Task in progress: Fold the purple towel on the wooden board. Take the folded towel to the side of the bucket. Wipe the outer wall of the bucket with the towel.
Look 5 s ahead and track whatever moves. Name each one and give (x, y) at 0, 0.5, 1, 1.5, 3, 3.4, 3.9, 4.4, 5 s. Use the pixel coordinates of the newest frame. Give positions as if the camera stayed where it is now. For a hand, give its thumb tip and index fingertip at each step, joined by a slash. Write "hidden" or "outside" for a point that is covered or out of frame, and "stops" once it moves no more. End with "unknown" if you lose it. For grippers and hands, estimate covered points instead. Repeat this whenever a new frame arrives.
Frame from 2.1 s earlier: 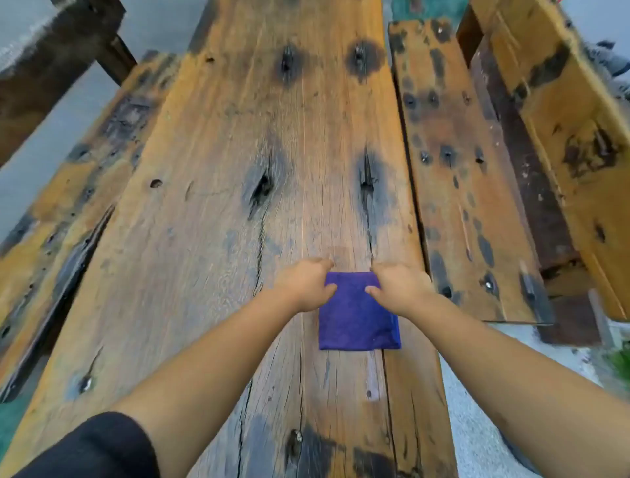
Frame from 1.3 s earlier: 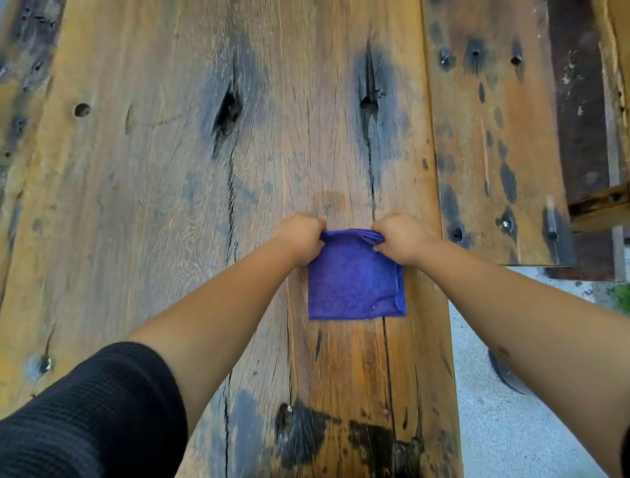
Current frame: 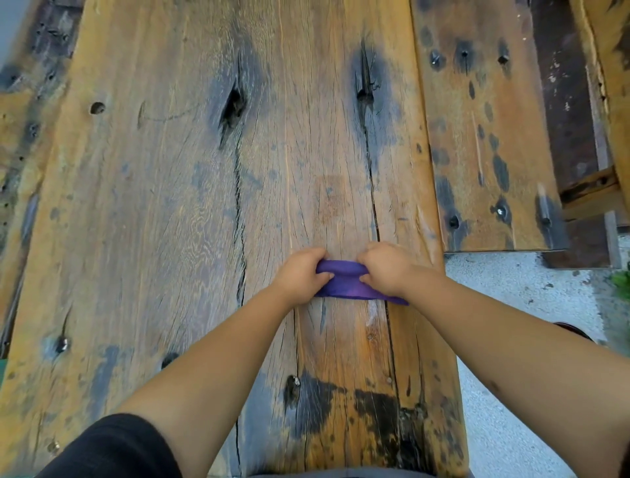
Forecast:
purple towel: (349, 281) (409, 309) outside outside (622, 434) outside outside (603, 367) (563, 322)
black bucket with silver rim: (572, 332) (572, 332) (572, 332) (572, 332) (561, 357) (561, 360) (562, 369) (536, 353) (541, 352)
left hand: (329, 274)/(325, 268) (376, 279)/(374, 278) (602, 439)/(610, 444) outside (581, 403)/(581, 394) (592, 395)/(586, 391) (584, 347)/(583, 351) (545, 323)/(551, 308) (541, 332)/(552, 315)
right hand: (362, 274)/(363, 267) (431, 326)/(428, 319) outside outside outside outside outside (599, 374)/(614, 367) (557, 329)/(565, 312)

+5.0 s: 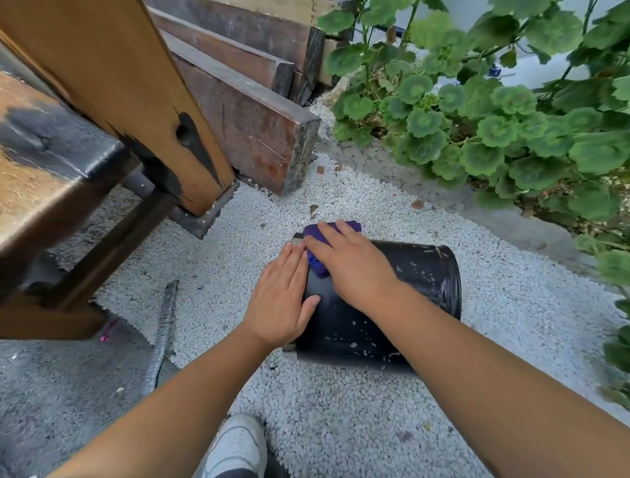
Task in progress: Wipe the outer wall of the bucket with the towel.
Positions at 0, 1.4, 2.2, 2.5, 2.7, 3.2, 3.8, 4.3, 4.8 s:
purple towel: (325, 242) (409, 264) (357, 219) (411, 257) (433, 278) (366, 216) (400, 255) (425, 266) (402, 253)
black bucket with silver rim: (372, 304) (340, 253) (340, 260) (335, 258) (337, 259) (349, 258) (337, 251) (352, 255) (343, 278)
left hand: (317, 293)/(304, 251) (343, 235)/(345, 197) (330, 245)/(324, 194) (333, 249)/(329, 196) (334, 247)/(330, 196) (360, 250)/(374, 189) (334, 237)/(331, 184) (342, 249)/(368, 208) (385, 259)/(386, 212)
right hand: (331, 261)/(307, 228) (414, 292)/(412, 254) (365, 251)/(360, 194) (423, 287)/(418, 239) (438, 288)/(427, 271) (362, 241)/(369, 197) (405, 279)/(405, 243) (423, 290)/(424, 257) (394, 270)/(397, 246)

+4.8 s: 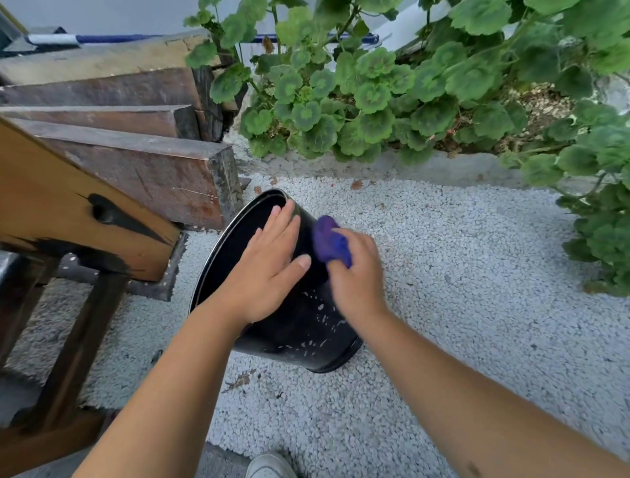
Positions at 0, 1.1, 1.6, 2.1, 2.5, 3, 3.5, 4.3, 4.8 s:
purple towel: (332, 241) (328, 253) (347, 270) (369, 276) (296, 232) (373, 274) (382, 283) (296, 235) (348, 271)
black bucket with silver rim: (287, 288) (299, 276) (293, 279) (292, 278) (295, 266) (293, 271) (293, 270) (290, 285) (283, 281)
left hand: (306, 257)/(297, 211) (334, 206)/(312, 195) (291, 301)/(281, 252) (294, 282)/(288, 235) (295, 241)/(283, 209) (306, 241)/(290, 206) (273, 298)/(271, 247) (298, 252)/(287, 213) (253, 226)/(243, 199)
right hand: (331, 260)/(325, 237) (325, 268)/(324, 222) (351, 296)/(350, 260) (371, 297)/(374, 266) (295, 262)/(291, 228) (376, 299)/(376, 266) (381, 300)/(377, 277) (306, 264)/(296, 220) (361, 296)/(347, 265)

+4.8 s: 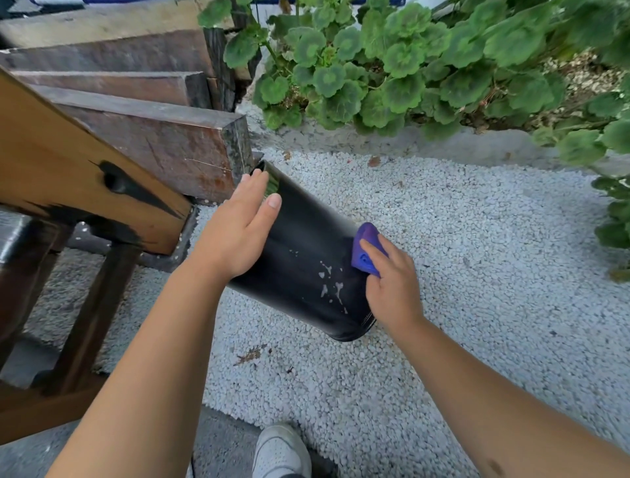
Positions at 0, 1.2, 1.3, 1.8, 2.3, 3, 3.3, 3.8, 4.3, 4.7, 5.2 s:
purple towel: (366, 249) (306, 205) (311, 207) (392, 242) (402, 247) (398, 211) (299, 211) (383, 228) (402, 223) (407, 218) (307, 211)
black bucket with silver rim: (302, 255) (315, 244) (316, 243) (312, 247) (315, 252) (311, 254) (314, 244) (318, 246) (325, 248) (331, 256) (322, 247)
left hand: (273, 196)/(263, 168) (291, 201)/(292, 174) (286, 199)/(286, 173) (288, 193)/(288, 169) (278, 247)/(277, 204) (274, 241)/(261, 196) (302, 219)/(284, 176) (277, 211)/(262, 173) (297, 238)/(277, 181) (296, 211)/(269, 165) (299, 219)/(288, 175)
right hand: (379, 276)/(366, 243) (288, 229)/(297, 186) (287, 230)/(296, 197) (380, 248)/(384, 235) (395, 243)/(389, 244) (396, 203)/(389, 204) (284, 235)/(286, 202) (375, 242)/(380, 222) (394, 227)/(395, 227) (401, 213)/(401, 220) (290, 232)/(302, 188)

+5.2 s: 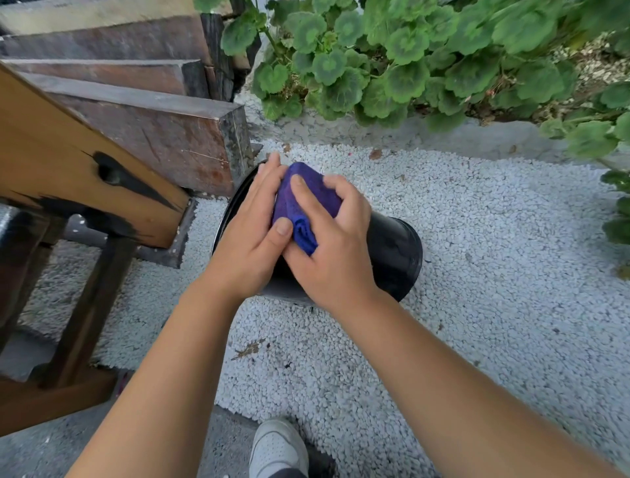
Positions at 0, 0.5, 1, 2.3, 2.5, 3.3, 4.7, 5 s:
purple towel: (303, 204) (394, 222) (433, 236) (307, 203) (355, 217) (399, 217) (395, 219) (362, 199)
black bucket with silver rim: (319, 241) (316, 242) (326, 242) (318, 241) (309, 242) (318, 242) (315, 258) (310, 257)
left hand: (294, 213)/(284, 166) (286, 205)/(279, 174) (291, 242)/(282, 185) (283, 212)/(272, 168) (264, 208)/(251, 167) (290, 221)/(264, 167) (300, 235)/(280, 174) (298, 226)/(268, 168)
right hand: (285, 226)/(299, 180) (381, 230)/(396, 209) (424, 228)/(416, 234) (290, 228)/(296, 190) (339, 236)/(344, 207) (384, 224)/(397, 200) (386, 221)/(396, 201) (356, 205)/(365, 175)

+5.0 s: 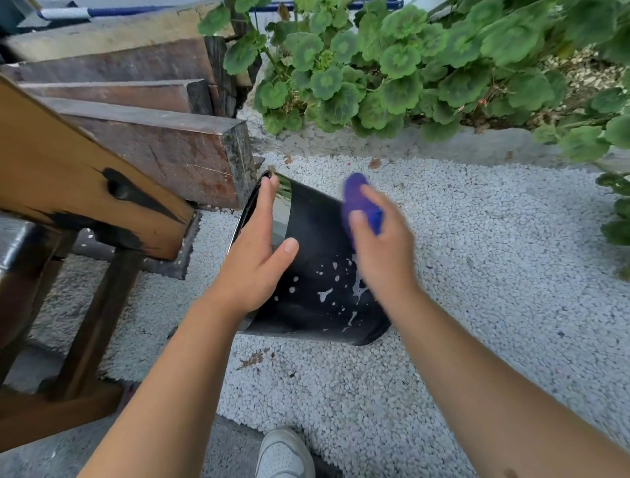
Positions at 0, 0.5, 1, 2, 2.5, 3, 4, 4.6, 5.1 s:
purple towel: (360, 206) (357, 232) (360, 234) (385, 253) (400, 226) (303, 234) (341, 249) (399, 261) (323, 265)
black bucket with silver rim: (311, 263) (316, 261) (316, 261) (308, 261) (318, 290) (326, 289) (332, 281) stops
left hand: (298, 233)/(269, 179) (297, 226)/(279, 185) (290, 229)/(272, 187) (268, 252)/(251, 208) (245, 231)/(248, 209) (283, 252)/(271, 206) (327, 242)/(307, 201) (306, 233)/(287, 196) (299, 233)/(286, 198)
right hand: (354, 212)/(362, 184) (353, 251)/(357, 220) (358, 251)/(363, 221) (373, 267)/(377, 242) (388, 226)/(394, 217) (301, 248)/(301, 214) (328, 262)/(334, 236) (387, 271)/(395, 252) (317, 277)/(318, 251)

